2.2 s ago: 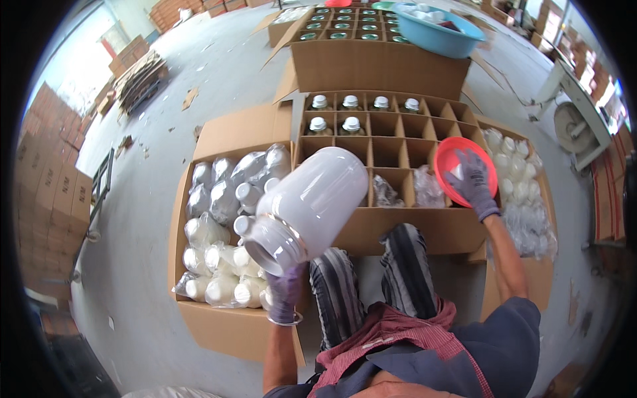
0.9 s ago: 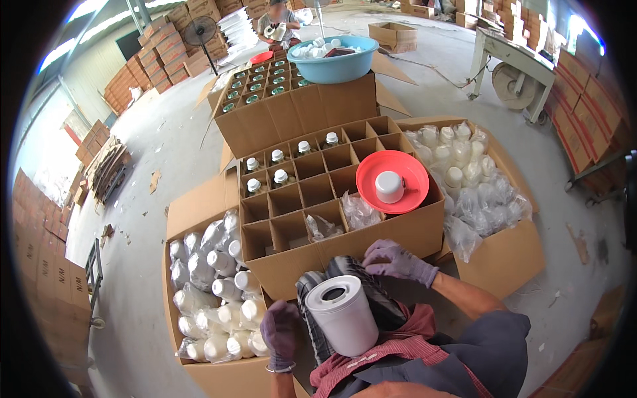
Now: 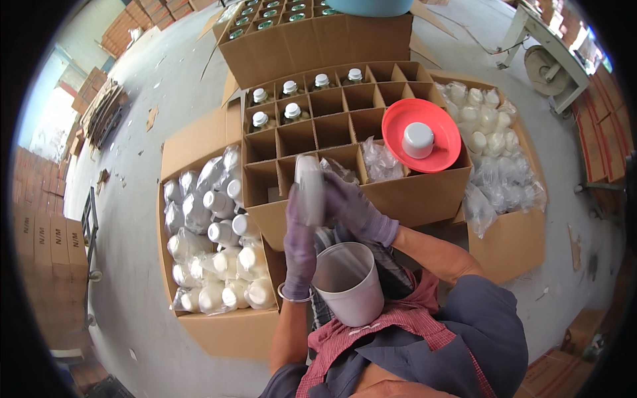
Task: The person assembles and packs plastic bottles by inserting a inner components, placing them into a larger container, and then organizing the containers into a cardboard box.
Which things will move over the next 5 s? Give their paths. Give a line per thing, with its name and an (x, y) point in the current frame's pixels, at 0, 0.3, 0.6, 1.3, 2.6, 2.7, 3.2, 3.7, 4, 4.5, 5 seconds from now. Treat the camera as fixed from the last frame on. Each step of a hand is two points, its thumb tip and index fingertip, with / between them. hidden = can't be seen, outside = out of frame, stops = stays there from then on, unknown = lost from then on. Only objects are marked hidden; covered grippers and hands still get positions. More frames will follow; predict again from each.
gray plastic thermos shell: (350, 287) (350, 287) (342, 277) (345, 275) (323, 303) (330, 282) (320, 271) (351, 279) (359, 285) (355, 287) (355, 287)
gray round thermos base: (311, 191) (332, 160) (351, 142) (351, 142) (351, 142) (351, 142) (351, 142) (351, 142) (346, 141) (307, 191) (319, 212)
silver glass thermos liner: (293, 113) (293, 113) (287, 111) (282, 121) (334, 300) (342, 278) (375, 258) (350, 262) (360, 270) (350, 279) (350, 279)
left hand: (305, 217)/(309, 198) (335, 239)/(331, 212) (339, 235)/(343, 220) (264, 175)/(265, 160) (311, 290)/(318, 273) (321, 279)/(328, 260) (303, 270)/(304, 249) (343, 262)/(340, 250) (358, 267)/(350, 266) (325, 209)/(314, 183) (271, 209)/(317, 189)
right hand: (320, 222)/(308, 186) (335, 165)/(337, 150) (298, 123)/(306, 112) (308, 113)/(313, 87) (342, 324)/(310, 278) (340, 303)/(318, 241) (353, 275)/(358, 194) (384, 281)/(394, 265) (345, 148)/(339, 131) (327, 199)/(319, 167) (335, 220)/(312, 207)

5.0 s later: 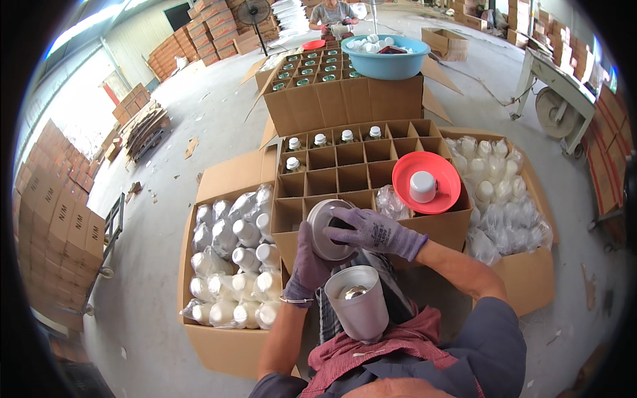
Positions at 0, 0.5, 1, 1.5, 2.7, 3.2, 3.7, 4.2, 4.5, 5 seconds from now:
gray plastic thermos shell: (358, 306) (358, 306) (363, 316) (379, 311) (383, 281) (381, 280) (364, 261) (338, 203) (348, 200) (308, 218)
gray thermos cup cap: (422, 186) (422, 186) (422, 186) (422, 186) (422, 186) (422, 186) (422, 186) (380, 235) (382, 253) (365, 265)
gray round thermos base: (333, 230) (351, 249) (354, 290) (395, 287) (418, 273) (416, 273) (392, 233) (319, 176) (335, 163) (274, 179)
left hand: (297, 225)/(335, 217) (358, 280)/(360, 248) (354, 307)/(362, 283) (354, 286)/(360, 280) (358, 278)/(366, 264) (359, 282)/(364, 264) (325, 257)/(331, 249) (358, 238)/(345, 217) (343, 229)/(344, 214) (346, 260)/(344, 248)
right hand: (347, 245)/(329, 228) (357, 237)/(349, 250) (351, 273)/(348, 270) (391, 293)/(389, 270) (406, 242)/(392, 237) (406, 237)/(378, 253) (389, 231)/(395, 195) (383, 251)/(385, 235) (393, 237)/(361, 250) (386, 254)/(347, 267)

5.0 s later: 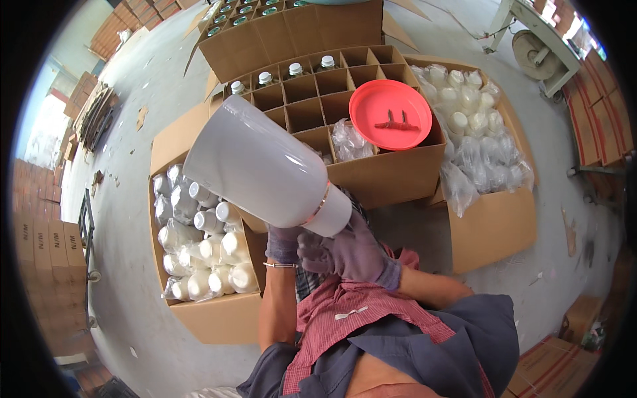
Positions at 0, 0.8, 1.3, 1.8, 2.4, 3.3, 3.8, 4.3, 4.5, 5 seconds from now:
gray plastic thermos shell: (259, 167) (294, 236) (283, 237) (295, 231) (329, 257) (335, 268) (335, 268) (335, 268) (335, 268) (318, 262)
gray thermos cup cap: (329, 212) hidden hidden hidden (305, 200) (316, 229) (316, 229) (316, 229) (316, 229) (292, 224)
gray round thermos base: (209, 134) (311, 211) (311, 220) (329, 214) hidden hidden hidden hidden hidden hidden
red two-pronged wrench: (396, 124) (384, 120) (293, 212) (316, 194) (388, 131) (409, 127) stops
clear plastic bag: (306, 157) (306, 157) (306, 157) (306, 157) (306, 157) (303, 180) (328, 217) (316, 231) (328, 259) (322, 251)
left hand: (308, 209)/(304, 195) (269, 224)/(273, 222) (285, 222)/(291, 208) (262, 210)/(268, 210) (332, 249)/(339, 221) (276, 210)/(279, 195) (316, 299)/(313, 276) (305, 293)/(306, 281) (322, 329)/(325, 320) (282, 279)/(289, 284)
right hand: (350, 202)/(307, 221) (376, 123)/(379, 123) (342, 219)/(324, 227) (319, 200)/(327, 205) (389, 123)/(393, 118) (342, 180)/(336, 174) (370, 266)/(364, 249) (364, 246)/(359, 232) (381, 293)/(379, 289) (444, 192)/(441, 187)

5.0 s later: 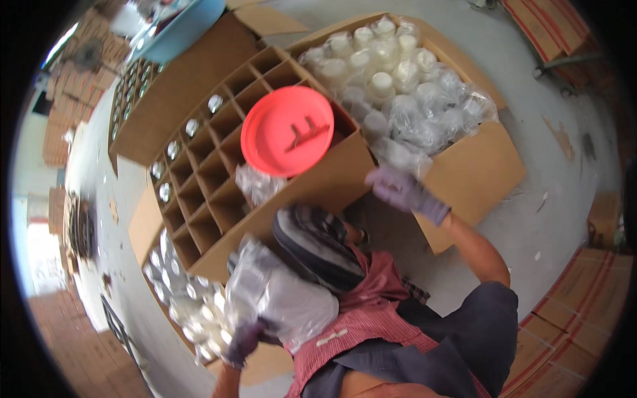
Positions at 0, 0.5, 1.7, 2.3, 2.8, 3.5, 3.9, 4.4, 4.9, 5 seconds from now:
gray plastic thermos shell: (286, 301) (158, 184) hidden hidden hidden hidden hidden hidden hidden hidden
clear plastic bag: (279, 297) (164, 178) hidden hidden hidden hidden hidden hidden hidden hidden
cream plastic thermos shell: (380, 94) (380, 97) (407, 78) (212, 258) (291, 305) (278, 310) (275, 312) stops
cream thermos cup cap: (382, 84) (382, 88) (441, 136) (274, 146) (271, 123) stops
cream round thermos base: hidden hidden (387, 37) (166, 237) (263, 287) (254, 298) (248, 295) (204, 279) (228, 255) (228, 241)
left hand: (262, 327)/(272, 328) (168, 234)/(166, 220) (363, 44)/(360, 39) (165, 258)/(175, 234) (246, 279)/(258, 267) (230, 311)/(239, 296) (227, 304)/(234, 291) (222, 295)/(219, 268) (250, 273)/(245, 265) (248, 268)/(246, 256)
right hand: (376, 188)/(372, 183) (385, 92)/(386, 75) (452, 134)/(447, 124) (287, 176)/(267, 138) (263, 315)/(249, 304) (276, 295)/(268, 285) (277, 293)/(258, 271) (215, 285)/(198, 255) (226, 236)/(218, 237) (224, 225)/(221, 229)

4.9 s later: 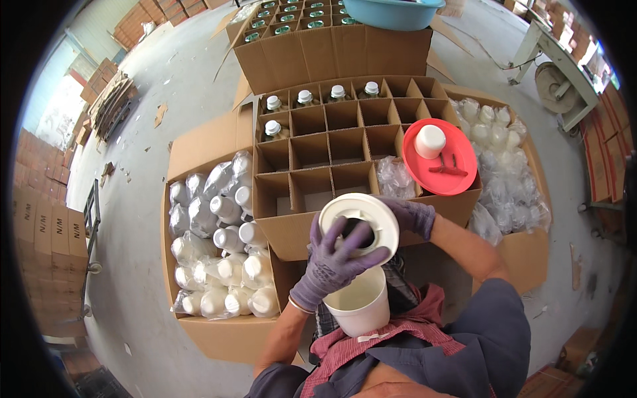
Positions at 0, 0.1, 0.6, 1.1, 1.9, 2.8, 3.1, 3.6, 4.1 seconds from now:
silver glass thermos liner: (371, 91) (371, 91) (366, 92) (365, 72) (327, 214) (358, 290) (359, 271) stops
cream plastic thermos shell: (358, 303) (358, 303) (354, 286) (354, 281) (365, 317) (345, 320) (348, 309) (341, 273) (362, 295)
cream round thermos base: (358, 229) (358, 216) (369, 151) stops
left hand: (361, 256)/(377, 246) (359, 250)/(379, 238) (367, 247)/(371, 225) (361, 245)/(365, 230) (331, 251)/(295, 174) (350, 308)/(348, 285) (345, 304)/(337, 281) (327, 263)/(320, 251) (363, 277)/(355, 266)
right hand: (359, 210)/(342, 206) (352, 198)/(339, 200) (360, 102)/(367, 91) (366, 68)/(371, 54) (365, 214)/(347, 212) (365, 329)/(344, 275) (355, 321)/(352, 251) (374, 304)/(373, 277) (373, 150)/(354, 139)

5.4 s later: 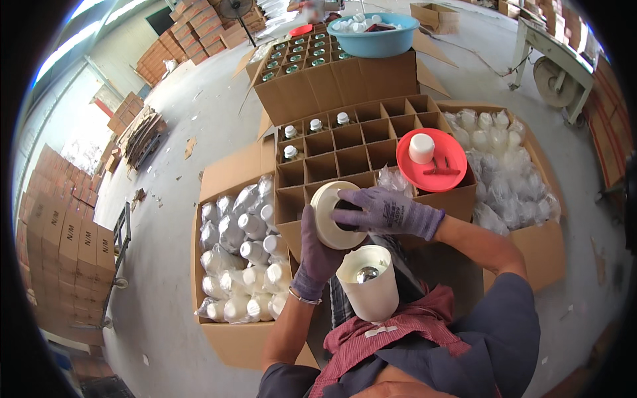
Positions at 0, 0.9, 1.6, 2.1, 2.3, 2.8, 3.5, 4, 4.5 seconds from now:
red two-pronged wrench: (441, 171) (441, 171) (441, 171) (441, 171) (441, 171) (441, 171) (444, 167) (408, 182) (365, 253)
cream plastic thermos shell: (369, 285) (369, 285) (379, 287) (397, 289) (395, 271) (397, 266) (353, 247) (329, 265) (327, 267)
cream round thermos base: (339, 215) (364, 255) (385, 269) (427, 276) (424, 257) (425, 250) (376, 222) (343, 242) (351, 251)
left hand: (307, 208)/(342, 196) (364, 292)/(373, 256) (353, 272)/(356, 259) (374, 291)/(377, 280) (370, 271)/(375, 263) (373, 270)/(378, 255) (304, 254)/(309, 240) (311, 262)/(311, 255) (318, 257)/(320, 250)
right hand: (356, 234)/(336, 204) (379, 232)/(372, 232) (390, 272)/(381, 256) (415, 255)/(402, 252) (424, 242)/(414, 230) (424, 228)/(406, 225) (429, 179)/(429, 167) (401, 195)/(397, 191) (366, 254)/(363, 248)

